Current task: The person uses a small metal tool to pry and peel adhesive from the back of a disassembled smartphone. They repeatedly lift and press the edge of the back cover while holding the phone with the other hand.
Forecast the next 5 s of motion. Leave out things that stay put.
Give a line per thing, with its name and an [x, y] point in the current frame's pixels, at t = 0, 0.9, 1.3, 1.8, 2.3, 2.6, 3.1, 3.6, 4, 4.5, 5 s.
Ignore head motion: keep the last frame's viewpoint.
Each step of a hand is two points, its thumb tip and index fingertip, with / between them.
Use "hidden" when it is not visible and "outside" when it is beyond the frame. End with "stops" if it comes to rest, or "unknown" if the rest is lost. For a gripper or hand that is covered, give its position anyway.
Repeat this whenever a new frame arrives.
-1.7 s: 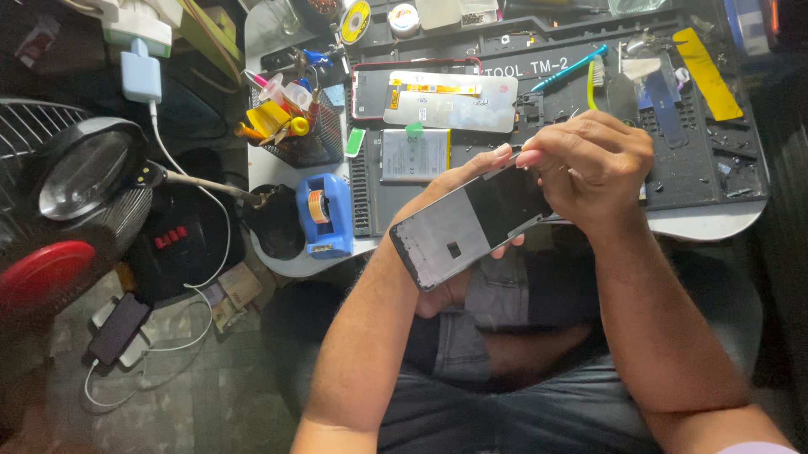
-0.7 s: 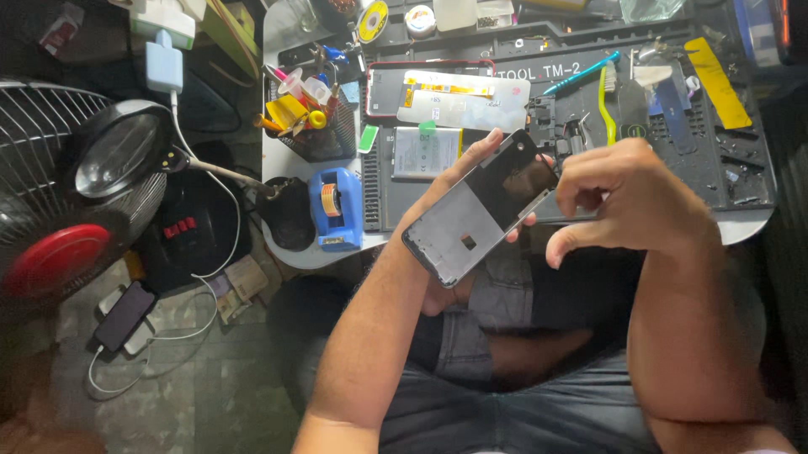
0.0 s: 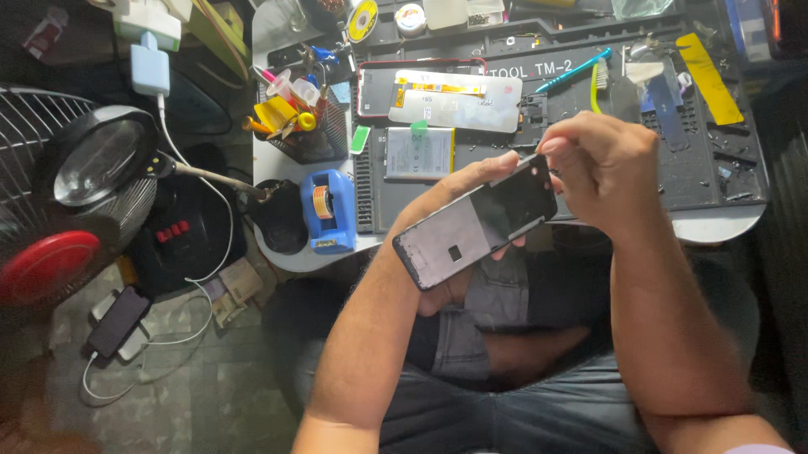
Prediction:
black and silver smartphone frame: [475, 221] [475, 219] [475, 224] [477, 214] [489, 171] [486, 173] [492, 188] [484, 219] [489, 228] stops
small thin metal pry tool: [532, 158] [543, 145] [524, 164] hidden hidden hidden hidden [489, 143] [492, 127] [484, 127] [482, 128]
left hand: [521, 159]/[559, 181] [518, 154]/[558, 171] [521, 156]/[552, 189] [501, 142]/[542, 158] [478, 90]/[540, 99] [465, 101]/[532, 106] [470, 115]/[525, 109] [460, 144]/[516, 137] [468, 144]/[528, 157] [468, 138]/[512, 140] [472, 139]/[540, 176]
right hand: [547, 146]/[544, 155] [556, 137]/[555, 144] [518, 168]/[529, 154] [551, 135]/[543, 125] [551, 113]/[539, 89] [529, 134]/[524, 123] [520, 143]/[504, 145] [506, 146]/[498, 148] [503, 127]/[502, 129] [494, 125]/[493, 128] [493, 125]/[491, 130]

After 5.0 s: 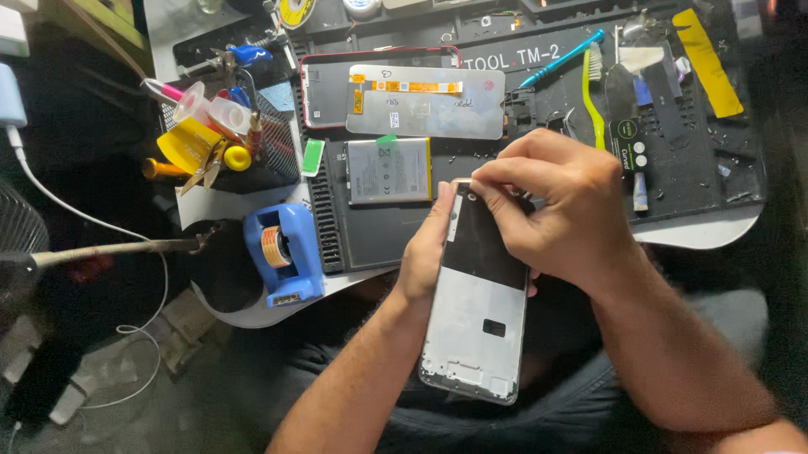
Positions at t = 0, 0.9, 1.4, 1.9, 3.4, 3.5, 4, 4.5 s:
left hand: [448, 182]/[534, 228] [440, 182]/[526, 232] [444, 181]/[523, 244] [443, 181]/[526, 232] [445, 177]/[525, 237] [446, 179]/[526, 238] [445, 177]/[523, 219] [445, 177]/[522, 231]

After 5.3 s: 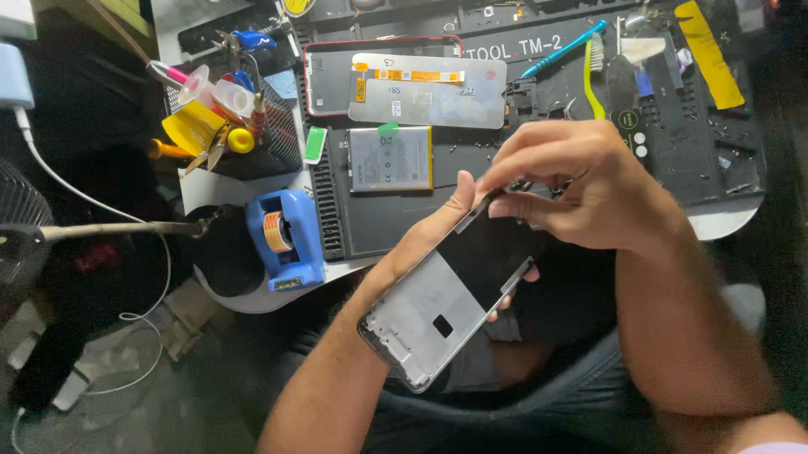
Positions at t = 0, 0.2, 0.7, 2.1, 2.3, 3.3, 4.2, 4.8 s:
black and silver smartphone frame: [454, 288] [451, 285] [444, 276] [464, 284] [466, 283] [462, 277] [452, 266] [487, 268]
small thin metal pry tool: [487, 199] [489, 202] [478, 190] hidden hidden hidden [483, 163] [472, 171]
left hand: [468, 172]/[527, 213] [470, 187]/[530, 225] [470, 167]/[533, 209] [466, 169]/[531, 216] [462, 163]/[517, 196] [450, 162]/[520, 190] [443, 163]/[517, 197] [455, 165]/[526, 203]
right hand: [486, 207]/[476, 171] [487, 192]/[492, 198] [489, 168]/[490, 181] [492, 153]/[503, 171] [536, 127]/[513, 119] [511, 165]/[492, 118] [496, 172]/[494, 161] [497, 171]/[480, 168]

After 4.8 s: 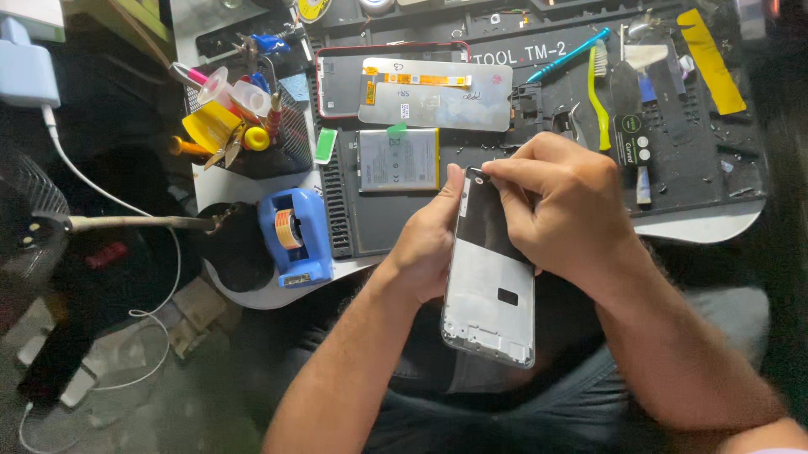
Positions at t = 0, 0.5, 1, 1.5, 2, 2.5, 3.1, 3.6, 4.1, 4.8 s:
black and silver smartphone frame: [491, 266] [509, 267] [512, 267] [511, 264] [509, 265] [494, 272] [466, 272] [470, 257] [461, 242] [479, 273]
left hand: [460, 166]/[530, 202] [459, 170]/[521, 190] [459, 171]/[519, 186] [458, 172]/[519, 184] [457, 169]/[521, 182] [456, 169]/[528, 196] [464, 167]/[526, 191] [443, 159]/[501, 168] [418, 152]/[476, 152] [455, 173]/[525, 197]
right hand: [502, 171]/[485, 167] [507, 171]/[491, 169] [504, 172]/[485, 170] [501, 173]/[486, 170] [500, 180]/[479, 178] [504, 175]/[489, 171] [514, 156]/[497, 152] [510, 167]/[523, 180] [551, 174]/[532, 132] [494, 169]/[483, 170]

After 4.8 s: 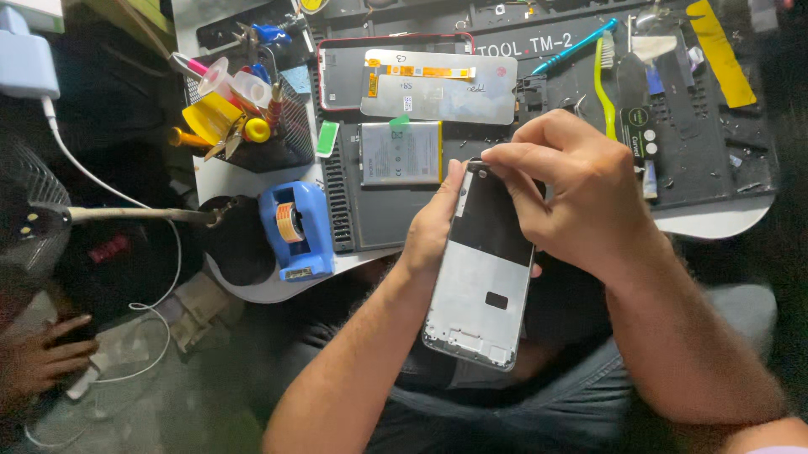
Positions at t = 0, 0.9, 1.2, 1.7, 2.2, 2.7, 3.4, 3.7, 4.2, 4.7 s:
black and silver smartphone frame: [482, 265] [471, 266] [468, 266] [468, 266] [467, 267] [464, 268] [462, 271] [461, 269] [469, 273] [459, 278]
small thin metal pry tool: [477, 160] [474, 166] [469, 171] [475, 161] [467, 173] [469, 176] hidden hidden hidden hidden
left hand: [458, 163]/[529, 188] [457, 161]/[528, 200] [454, 160]/[527, 203] [456, 157]/[530, 201] [453, 161]/[526, 204] [457, 158]/[528, 202] [460, 159]/[534, 210] [461, 162]/[532, 205] [464, 162]/[544, 207] [484, 173]/[547, 217]
right hand: [498, 159]/[487, 160] [497, 160]/[484, 167] [493, 163]/[481, 172] [496, 155]/[484, 156] [482, 172]/[471, 173] [486, 174]/[472, 172] [493, 175]/[497, 151] [495, 177]/[502, 152] [504, 177]/[512, 149] [500, 186]/[504, 186]

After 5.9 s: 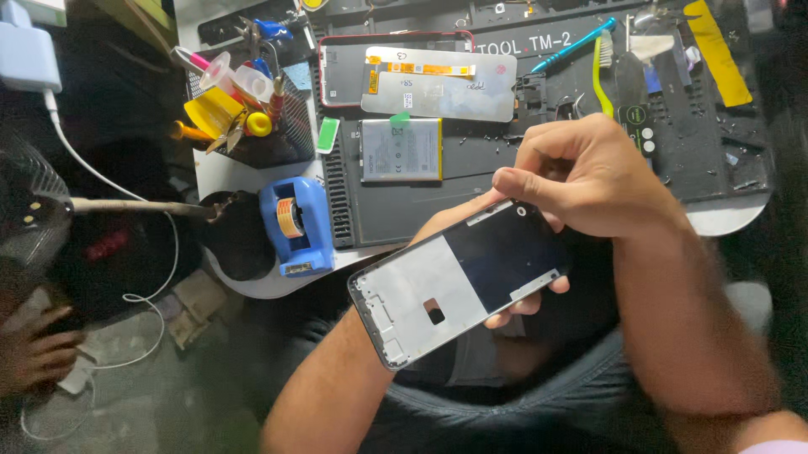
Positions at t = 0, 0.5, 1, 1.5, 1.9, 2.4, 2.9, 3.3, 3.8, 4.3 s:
left hand: [508, 190]/[556, 238] [508, 188]/[554, 232] [513, 188]/[562, 233] [514, 186]/[560, 228] [505, 193]/[545, 234] [428, 180]/[449, 201] [426, 204]/[444, 222] [423, 211]/[440, 226] [521, 207]/[542, 233] [541, 223]/[549, 243]
right hand: [496, 179]/[527, 199] [489, 205]/[527, 209] [477, 218]/[550, 205] [493, 204]/[534, 207] [473, 215]/[541, 202] [503, 192]/[525, 204] [484, 219]/[545, 214] [499, 179]/[535, 201] [482, 200]/[478, 194] [487, 179]/[489, 191]

